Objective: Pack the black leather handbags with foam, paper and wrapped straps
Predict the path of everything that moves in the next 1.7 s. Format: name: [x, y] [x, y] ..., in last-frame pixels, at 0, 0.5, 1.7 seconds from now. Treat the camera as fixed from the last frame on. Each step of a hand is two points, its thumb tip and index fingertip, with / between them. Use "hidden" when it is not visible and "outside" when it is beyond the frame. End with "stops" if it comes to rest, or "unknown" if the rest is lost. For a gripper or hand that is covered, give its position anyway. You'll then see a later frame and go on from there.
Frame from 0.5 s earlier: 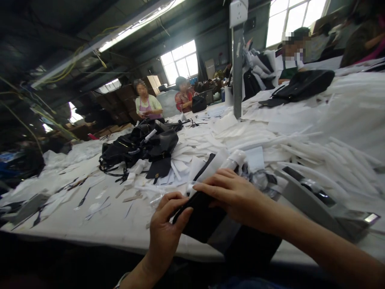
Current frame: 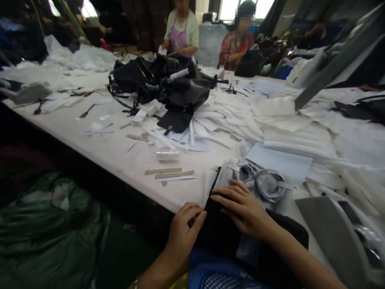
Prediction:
black leather handbag with wrapped straps: [250, 225] [238, 208] [241, 201]
left hand: [205, 213]/[208, 217] [214, 179]/[214, 178] [218, 174]/[221, 173]
right hand: [225, 209]/[211, 199] [228, 210]/[216, 202] [225, 208]/[218, 208]

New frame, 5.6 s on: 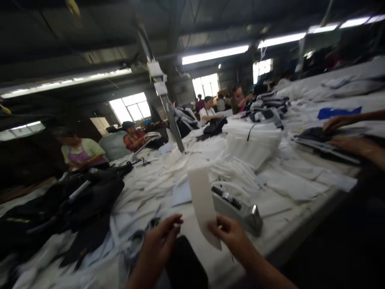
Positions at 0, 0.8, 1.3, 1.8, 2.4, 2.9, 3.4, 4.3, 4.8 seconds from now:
black leather handbag with wrapped straps: [179, 263] hidden hidden hidden [173, 275] outside outside [197, 286] [199, 273]
white foam strip: [203, 206] [209, 196] [213, 191] [213, 219] [217, 208] [203, 175] [167, 210] [208, 222] [209, 234]

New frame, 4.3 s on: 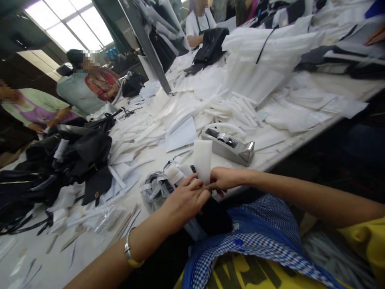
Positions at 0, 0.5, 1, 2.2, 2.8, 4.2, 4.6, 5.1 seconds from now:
black leather handbag with wrapped straps: [196, 210] [196, 202] [198, 202] [184, 210] [182, 213] [183, 208] [186, 203] [185, 200]
white foam strip: [203, 165] [204, 173] [203, 179] [185, 185] [185, 184] [190, 184] stops
left hand: [206, 199]/[206, 199] [210, 202]/[212, 202] [211, 201]/[214, 200] [195, 219]/[200, 214] [193, 218]/[199, 212] [197, 204]/[199, 200] [198, 204]/[198, 197] [202, 205]/[201, 197]
right hand: [206, 192]/[210, 196] [208, 199]/[216, 199] [208, 198]/[208, 200] [217, 216]/[218, 218] [216, 217]/[218, 223] [218, 215]/[223, 217] [223, 212]/[227, 213] [217, 210]/[223, 212]

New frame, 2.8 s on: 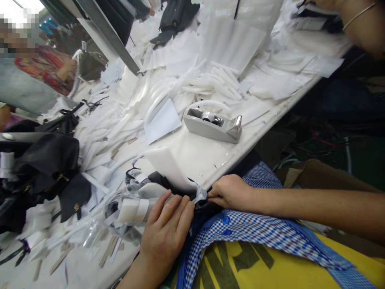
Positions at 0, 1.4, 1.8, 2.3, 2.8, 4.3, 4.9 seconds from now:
black leather handbag with wrapped straps: [174, 207] [176, 201] [177, 195] [176, 192] [175, 192] [178, 187] [174, 197]
white foam strip: [174, 174] [180, 174] [180, 175] [180, 174] [184, 179] [187, 177] [196, 176]
left hand: [187, 212]/[193, 204] [189, 195]/[191, 189] [191, 194]/[189, 186] [196, 194]/[193, 185] [192, 193]/[189, 182] [192, 192]/[189, 179] [188, 164]/[188, 166]
right hand: [212, 201]/[215, 206] [214, 197]/[219, 198] [218, 194]/[222, 194] [212, 193]/[218, 193] [220, 193]/[228, 193] [218, 187]/[215, 190] [211, 183]/[211, 187]

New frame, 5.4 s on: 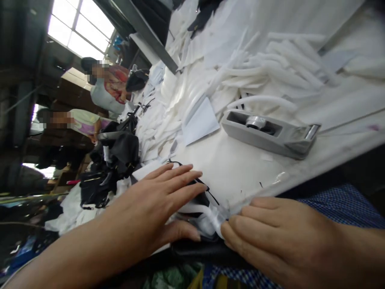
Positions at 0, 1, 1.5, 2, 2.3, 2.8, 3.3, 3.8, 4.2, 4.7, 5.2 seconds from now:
black leather handbag with wrapped straps: [183, 226] [167, 288] [173, 282] [158, 254] [149, 265] [166, 254] [177, 239] [203, 225] [203, 223] [212, 209] [212, 215]
white foam strip: [202, 210] [173, 259] [165, 251] [157, 244] [152, 239] [168, 221] [202, 208] [222, 194] [253, 220] [257, 217] [254, 208]
left hand: [198, 224]/[206, 193] [161, 236]/[163, 247] [162, 238]/[169, 245] [167, 230]/[177, 220] [152, 220]/[179, 213] [152, 227]/[166, 207] [157, 204]/[169, 193] [191, 214]/[193, 194] [241, 216]/[241, 213] [227, 185]/[231, 183] [228, 197]/[236, 195]
right hand: [244, 248]/[237, 255] [231, 281]/outside unknown

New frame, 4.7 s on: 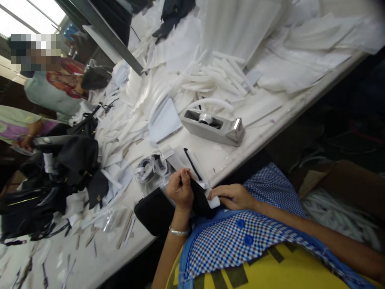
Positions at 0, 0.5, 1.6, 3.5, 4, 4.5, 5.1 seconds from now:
black leather handbag with wrapped straps: [171, 197] [171, 202] [170, 203] [173, 180] [168, 175] [177, 174] [167, 177]
white foam strip: [209, 197] [208, 191] [206, 187] hidden hidden hidden hidden
left hand: [184, 173]/[188, 172] [183, 181]/[191, 180] [187, 173]/[190, 169] unknown
right hand: [217, 200]/[210, 202] [213, 198]/[214, 199] [208, 198]/[206, 198] [186, 160]/[189, 147] unknown

